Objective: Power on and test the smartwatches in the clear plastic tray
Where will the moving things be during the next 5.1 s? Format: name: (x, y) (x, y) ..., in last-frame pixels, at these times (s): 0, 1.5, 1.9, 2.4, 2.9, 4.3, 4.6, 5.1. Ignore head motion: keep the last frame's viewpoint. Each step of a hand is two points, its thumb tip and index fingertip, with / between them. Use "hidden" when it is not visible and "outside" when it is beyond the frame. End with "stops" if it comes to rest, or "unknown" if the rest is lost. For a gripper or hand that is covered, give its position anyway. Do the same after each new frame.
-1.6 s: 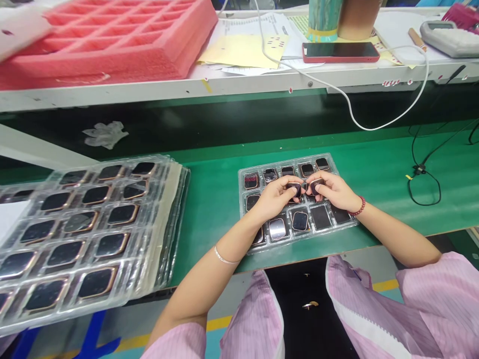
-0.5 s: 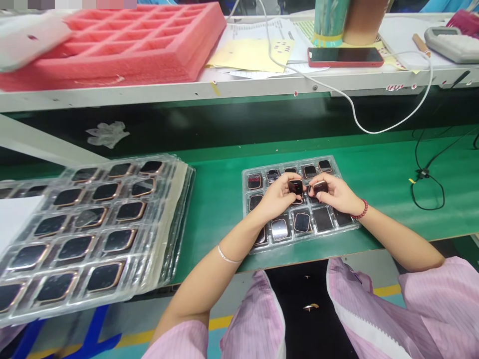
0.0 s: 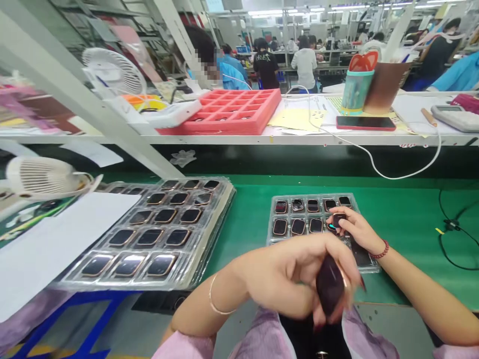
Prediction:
rose-gold square smartwatch: (330, 284) (308, 214) (311, 216) (237, 292) hidden (310, 207) (313, 208) (315, 211)
rose-gold square smartwatch: (339, 219) (330, 210) (331, 216) (396, 245) hidden (329, 204) (328, 208) (324, 212)
left hand: (321, 313)/(346, 272) (313, 222)/(314, 207) (314, 221)/(317, 210) (256, 290)/(272, 240) unknown
right hand: (336, 221)/(329, 213) (327, 213)/(322, 202) (328, 219)/(322, 210) (392, 263)/(365, 222) unknown

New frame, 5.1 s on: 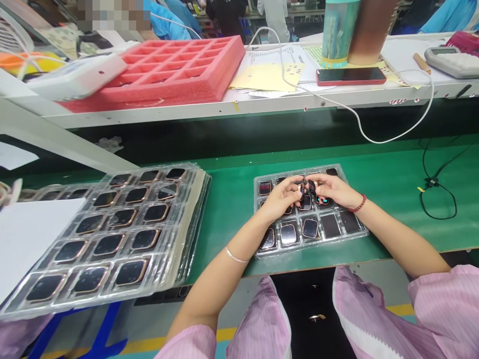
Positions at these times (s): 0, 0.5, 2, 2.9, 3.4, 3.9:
rose-gold square smartwatch: (303, 187) (303, 190) (298, 200) (329, 221) (338, 214) (145, 187)
rose-gold square smartwatch: (312, 187) (312, 190) (353, 219) (347, 218) (358, 209) (166, 167)
clear plastic tray of smartwatches: (307, 205) (307, 205) (307, 205) (306, 206) (303, 204) (69, 233)
left hand: (305, 193)/(304, 179) (306, 194)/(303, 180) (311, 204)/(309, 202) (260, 225)/(264, 210) unknown
right hand: (313, 192)/(305, 182) (312, 193)/(304, 183) (348, 218)/(344, 220) (353, 217)/(350, 199) (368, 210)/(357, 190) (360, 208)/(350, 200)

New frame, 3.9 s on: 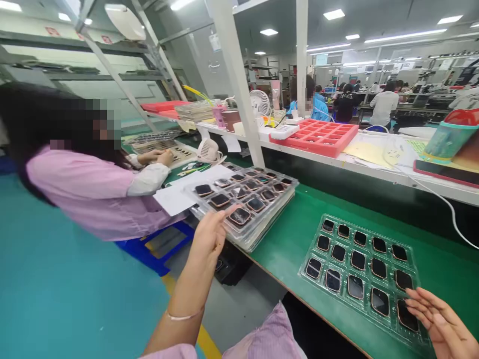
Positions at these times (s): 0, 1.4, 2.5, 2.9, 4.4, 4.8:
rose-gold square smartwatch: (328, 225) (328, 225) (328, 225) (328, 225) (346, 231) (345, 230)
rose-gold square smartwatch: (344, 230) (344, 230) (347, 232) (351, 230) (370, 236) (366, 240)
left hand: (228, 209)/(228, 206) (232, 223)/(230, 226) (288, 216)/(286, 202) (317, 227)/(324, 222) (346, 230)/(352, 224) (347, 233)/(351, 226)
right hand: (431, 312)/(418, 293) (427, 315)/(415, 301) (345, 234)/(347, 229) (343, 233)/(350, 234) (374, 238)/(363, 227) (363, 244)/(359, 230)

